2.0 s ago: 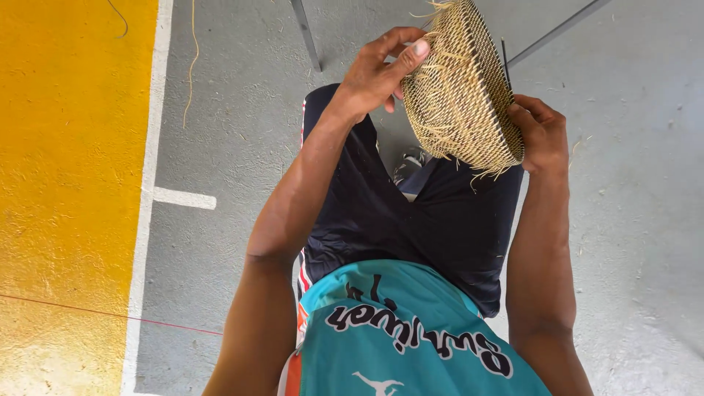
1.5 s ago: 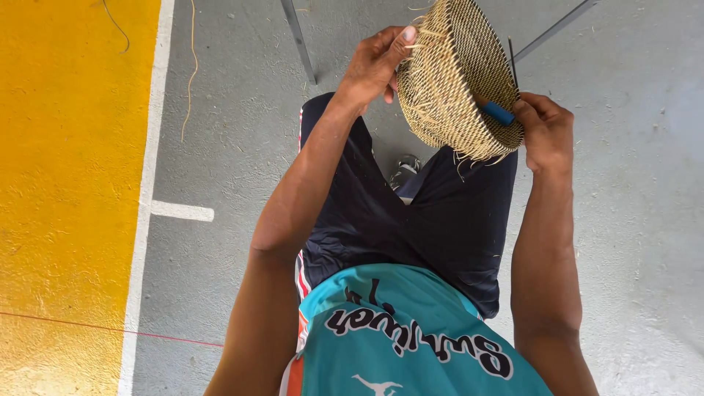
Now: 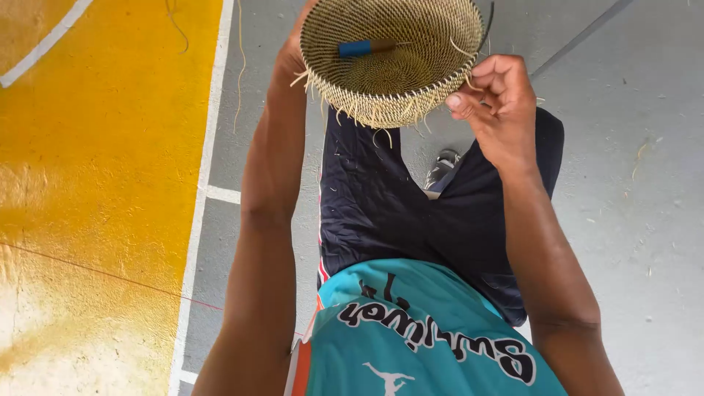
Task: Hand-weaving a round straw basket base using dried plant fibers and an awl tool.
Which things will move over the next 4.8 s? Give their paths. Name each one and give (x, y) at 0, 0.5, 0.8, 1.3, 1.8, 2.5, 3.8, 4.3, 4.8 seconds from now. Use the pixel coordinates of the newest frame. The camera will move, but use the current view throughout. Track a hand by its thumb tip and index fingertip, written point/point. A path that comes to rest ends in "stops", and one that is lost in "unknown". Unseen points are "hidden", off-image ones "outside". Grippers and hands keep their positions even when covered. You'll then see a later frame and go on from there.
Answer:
round woven straw basket: (391, 55) (384, 55) (394, 50) (459, 52) (448, 159) (457, 163) (453, 162) (461, 155) (462, 152)
blue-handled awl: (368, 47) (365, 48) (369, 49) (425, 53) (468, 146) (446, 165) (446, 165) (446, 165) (438, 166)
right hand: (450, 97)/(478, 74) (413, 122)/(440, 110) (429, 114)/(453, 100) (517, 74)/(534, 57) (504, 120)/(501, 100) (491, 115)/(507, 102) (487, 107)/(493, 100) (490, 95)/(498, 97) (433, 176)/(445, 156)

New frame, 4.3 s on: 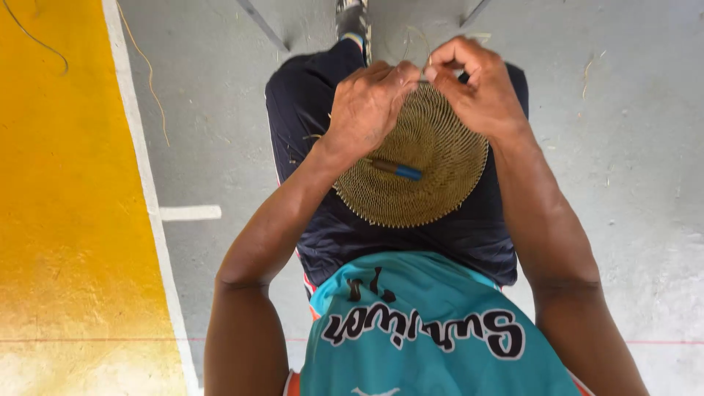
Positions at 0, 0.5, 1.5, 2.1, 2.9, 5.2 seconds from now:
blue-handled awl: (397, 168) (388, 169) (492, 26) (480, 32) (476, 33) (407, 193)
left hand: (416, 83)/(409, 77) (405, 78)/(408, 68) (406, 103)/(412, 85) (408, 109)/(415, 87) (411, 101)/(418, 91) (354, 58)/(358, 50)
right hand: (425, 72)/(435, 72) (386, 173)/(392, 151) (478, 47)/(472, 39) (474, 44)/(455, 41) (470, 49)/(451, 43) outside

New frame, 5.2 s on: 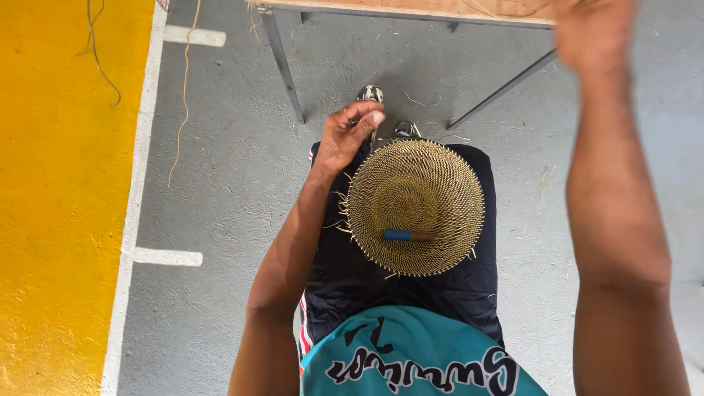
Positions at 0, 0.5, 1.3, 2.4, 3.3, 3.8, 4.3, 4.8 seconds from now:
small wooden-handled knife: hidden (471, 96) (522, 169) (483, 177) (549, 156) (464, 166) (478, 174) (463, 164)
long pale plant fiber strand: hidden (310, 79) (352, 185) (468, 181) (448, 181) (361, 191) (358, 190) (357, 185)
left hand: (379, 117)/(382, 112) (350, 88)/(350, 92) (455, 172)/(460, 160) (455, 182)/(457, 198) (434, 182)/(437, 197) (449, 175)/(448, 167) (446, 175)/(447, 166) (439, 178)/(442, 168)
right hand: (516, 9)/(512, 2) (460, 91)/(455, 93) (503, 167)/(486, 166) (481, 176)/(490, 160) (545, 154)/(546, 136) (467, 165)/(465, 152) (475, 163)/(474, 146) (470, 162)/(469, 152)

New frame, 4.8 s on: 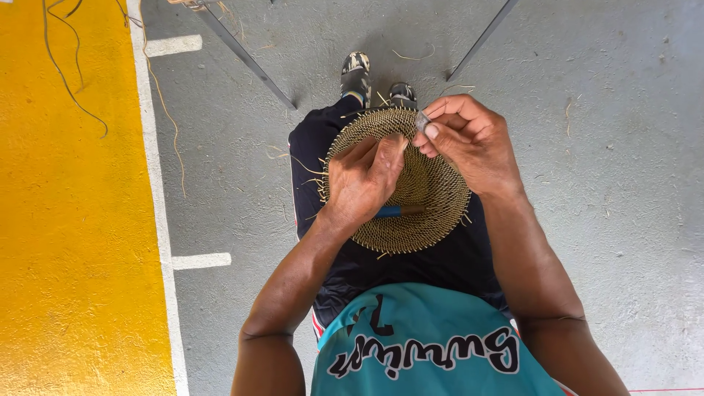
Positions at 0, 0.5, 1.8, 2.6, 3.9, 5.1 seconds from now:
small wooden-handled knife: (426, 126) (428, 132) (485, 129) (438, 144) (504, 146) hidden
long pale plant fiber strand: (311, 171) (312, 173) (380, 132) (406, 142) (386, 143) (356, 130)
left hand: (400, 147)/(397, 136) (400, 148)/(398, 140) (378, 141)/(374, 136) (393, 146)/(396, 162) (371, 148)/(376, 163) (344, 135)/(337, 136)
right hand: (433, 123)/(429, 112) (432, 132)/(428, 117) (468, 113)/(466, 99) (445, 136)/(444, 108) (494, 132)/(486, 112) outside/(421, 5)

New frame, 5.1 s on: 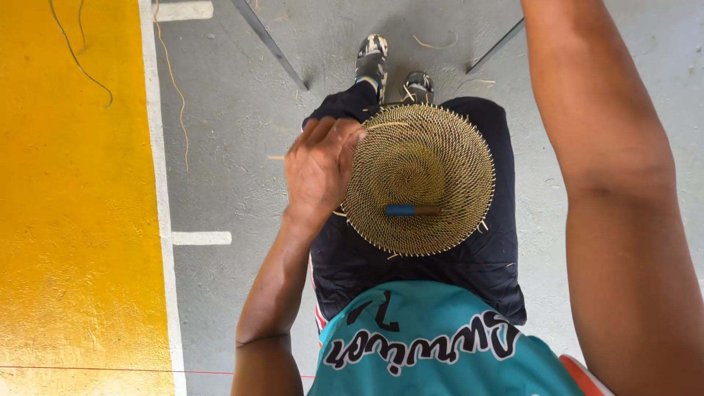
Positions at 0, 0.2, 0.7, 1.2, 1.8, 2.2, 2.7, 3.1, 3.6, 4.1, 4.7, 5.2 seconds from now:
round woven straw basket: (418, 179) (418, 179) (403, 164) (410, 174) (415, 177) (412, 178) (410, 176) (403, 175) (409, 177) (414, 182) stops
long pale plant fiber strand: (372, 128) (362, 102) (609, 27) (472, 55) (470, 61) (456, 65) (452, 64) (451, 65) (415, 127) (474, 160) (472, 159) (466, 157)
left hand: (359, 132)/(353, 132) (354, 104)/(348, 100) (390, 101)/(381, 76) (391, 127)/(394, 117) (413, 129)/(405, 115) (406, 125)/(400, 110) (398, 120)/(403, 106) (402, 119)/(411, 102) (398, 122)/(410, 106) (405, 132)/(418, 115) stops
right hand: (448, 1)/(447, 6) (408, 54)/(402, 50) (577, 54)/(578, 62) (432, 94)/(434, 96) (431, 107)/(430, 108) (426, 103)/(419, 106) (422, 97)/(419, 102) (422, 119)/(420, 114) (408, 227)/(416, 239) (436, 100)/(439, 91) (429, 108)/(430, 105) (425, 111)/(427, 109)

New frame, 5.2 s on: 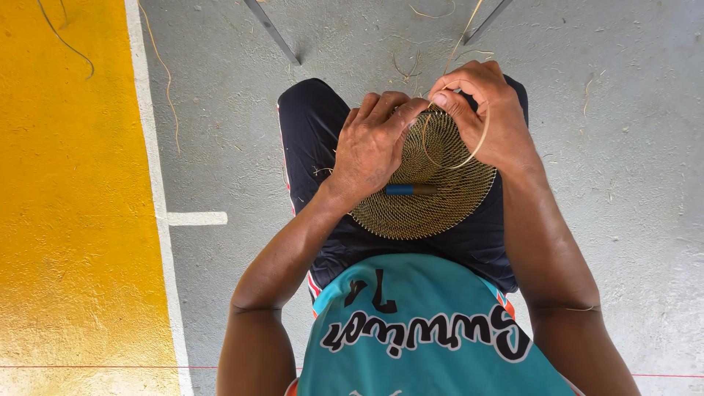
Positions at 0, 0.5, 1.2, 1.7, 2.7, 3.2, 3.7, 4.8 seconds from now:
long pale plant fiber strand: (475, 152) (480, 152) (454, 65) (398, 22) (386, 178) (545, 47) (464, 42) (384, 133)
left hand: (409, 124)/(423, 101) (405, 127)/(415, 113) (412, 106)/(410, 98) (414, 102)/(402, 99) (406, 101)/(406, 90) (398, 98)/(406, 92) (393, 93)/(412, 80) (399, 97)/(411, 88)
right hand: (432, 99)/(434, 96) (426, 109)/(431, 105) (424, 126)/(423, 123) (404, 138)/(408, 126) (383, 296)/(384, 279) (424, 101)/(430, 101) (438, 99)/(438, 102) (431, 72)/(428, 68)

